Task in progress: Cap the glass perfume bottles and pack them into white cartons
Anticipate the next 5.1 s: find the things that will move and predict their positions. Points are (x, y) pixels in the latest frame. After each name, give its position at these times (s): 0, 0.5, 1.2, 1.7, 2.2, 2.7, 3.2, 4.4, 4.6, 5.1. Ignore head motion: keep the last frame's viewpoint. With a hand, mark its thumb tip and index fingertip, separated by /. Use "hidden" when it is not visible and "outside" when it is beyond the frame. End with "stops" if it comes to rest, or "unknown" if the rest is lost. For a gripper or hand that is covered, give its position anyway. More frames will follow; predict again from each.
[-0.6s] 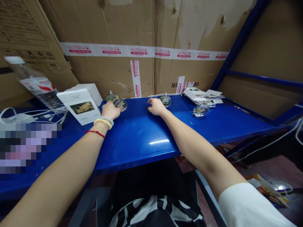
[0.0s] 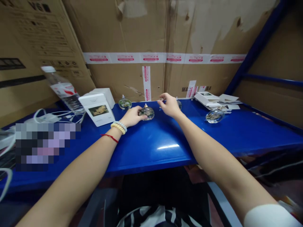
left hand: (146, 117)/(143, 112) (150, 122)/(148, 116) (149, 125)/(144, 119) stops
right hand: (159, 101)/(159, 99) (151, 99)/(157, 106) (165, 116)/(168, 116) (157, 111)/(157, 107) (157, 113)/(157, 113) (159, 111)/(157, 110) (149, 102)/(152, 108) (147, 106)/(148, 104) (145, 108)/(146, 106) (147, 111)/(144, 108)

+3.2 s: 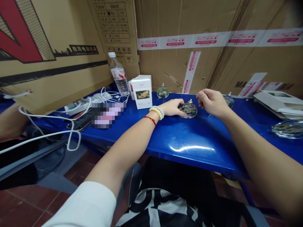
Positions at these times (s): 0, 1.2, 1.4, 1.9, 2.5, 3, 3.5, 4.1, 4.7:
gold bottle cap: hidden hidden hidden hidden (165, 97) (165, 97) (165, 97) (165, 97) (175, 95)
left hand: (187, 117)/(183, 109) (187, 116)/(183, 109) (188, 116)/(182, 109) (188, 116)/(183, 109) (189, 115)/(183, 109) (190, 115)/(183, 109) (189, 115)/(184, 109) (190, 115)/(184, 108) (169, 97)/(169, 90)
right hand: (197, 91)/(196, 100) (194, 96)/(194, 94) (192, 97)/(191, 96) (192, 101)/(188, 98) (200, 93)/(199, 92) (204, 102)/(200, 102) (203, 106)/(200, 106) (208, 107)/(207, 106) (191, 115)/(186, 107)

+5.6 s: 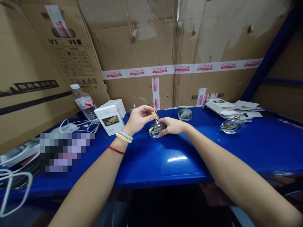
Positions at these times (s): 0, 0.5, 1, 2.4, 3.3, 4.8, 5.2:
white perfume carton with picture: (110, 120) (110, 120) (110, 120) (145, 118) (139, 113) (141, 117) (142, 117)
round glass perfume bottle: (157, 129) (157, 130) (157, 129) (163, 124) stops
gold bottle cap: (155, 114) (157, 121) (157, 119) (162, 114) stops
white cardboard insert: hidden hidden hidden hidden hidden (242, 106) (246, 97)
left hand: (157, 116)/(152, 111) (159, 123)/(157, 119) (148, 116)/(150, 107) (157, 127)/(141, 109) (146, 116)/(134, 100) (147, 118)/(134, 107) (147, 118)/(133, 107)
right hand: (160, 135)/(157, 130) (160, 135)/(157, 130) (158, 133)/(156, 128) (160, 124)/(163, 119) (249, 93)/(245, 93) (239, 108)/(240, 106) (258, 100)/(261, 96)

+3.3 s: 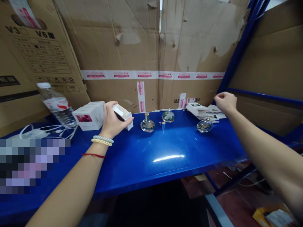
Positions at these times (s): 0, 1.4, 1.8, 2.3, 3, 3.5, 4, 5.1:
white cardboard insert: hidden (213, 109) (215, 102) (201, 87) (157, 96) (160, 97) (160, 97) (166, 94)
left hand: (131, 119)/(118, 103) (132, 121)/(118, 110) (132, 121)/(117, 110) (132, 121)/(117, 111) (127, 124)/(117, 109) (116, 110)/(105, 104) (112, 109)/(106, 104) (119, 110)/(108, 101)
right hand: (216, 99)/(214, 99) (211, 111)/(212, 110) (223, 105)/(225, 101) (209, 92)/(209, 88) (167, 98)/(164, 95) (172, 97)/(170, 96) (171, 98)/(169, 96) (182, 94)/(181, 97)

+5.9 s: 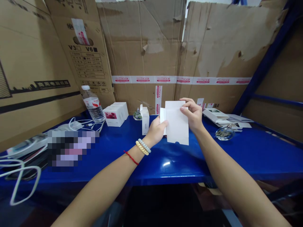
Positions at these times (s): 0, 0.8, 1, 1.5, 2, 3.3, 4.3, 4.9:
white perfume carton with picture: (145, 120) (145, 120) (145, 120) (145, 120) (145, 120) (145, 120) (148, 118) (153, 117)
white cardboard insert: (176, 122) (170, 122) (170, 123) (167, 138) (169, 140) (169, 117) (179, 104) (177, 100)
right hand: (179, 108)/(183, 111) (177, 108)/(178, 114) (175, 109)/(178, 116) (173, 117)/(175, 107) (171, 130)/(171, 130) (173, 120)/(169, 117) (182, 106)/(178, 105) (175, 106)/(174, 104)

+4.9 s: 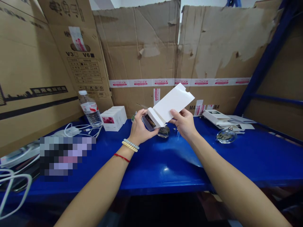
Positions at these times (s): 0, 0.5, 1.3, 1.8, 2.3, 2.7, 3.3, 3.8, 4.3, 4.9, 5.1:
white cardboard insert: (174, 103) (174, 105) (169, 106) (172, 106) (172, 105) (171, 105) (168, 107) (167, 109) (167, 108) (161, 112) (160, 117)
left hand: (158, 128)/(145, 110) (156, 127)/(145, 109) (158, 129)/(148, 111) (158, 128)/(146, 109) (160, 129)/(147, 114) (159, 130)/(147, 115) (157, 127)/(146, 108) (157, 128)/(147, 108) (157, 127)/(148, 107) (154, 131)/(149, 109) (151, 134)/(151, 113)
right hand: (172, 109)/(172, 107) (173, 109)/(172, 108) (168, 112)/(170, 109) (169, 112)/(171, 109) (170, 111)/(170, 109) (168, 113)/(169, 109) (164, 117)/(168, 111) (162, 119)/(166, 112) (160, 119)/(165, 113) (171, 113)/(166, 111) (166, 114)/(167, 111)

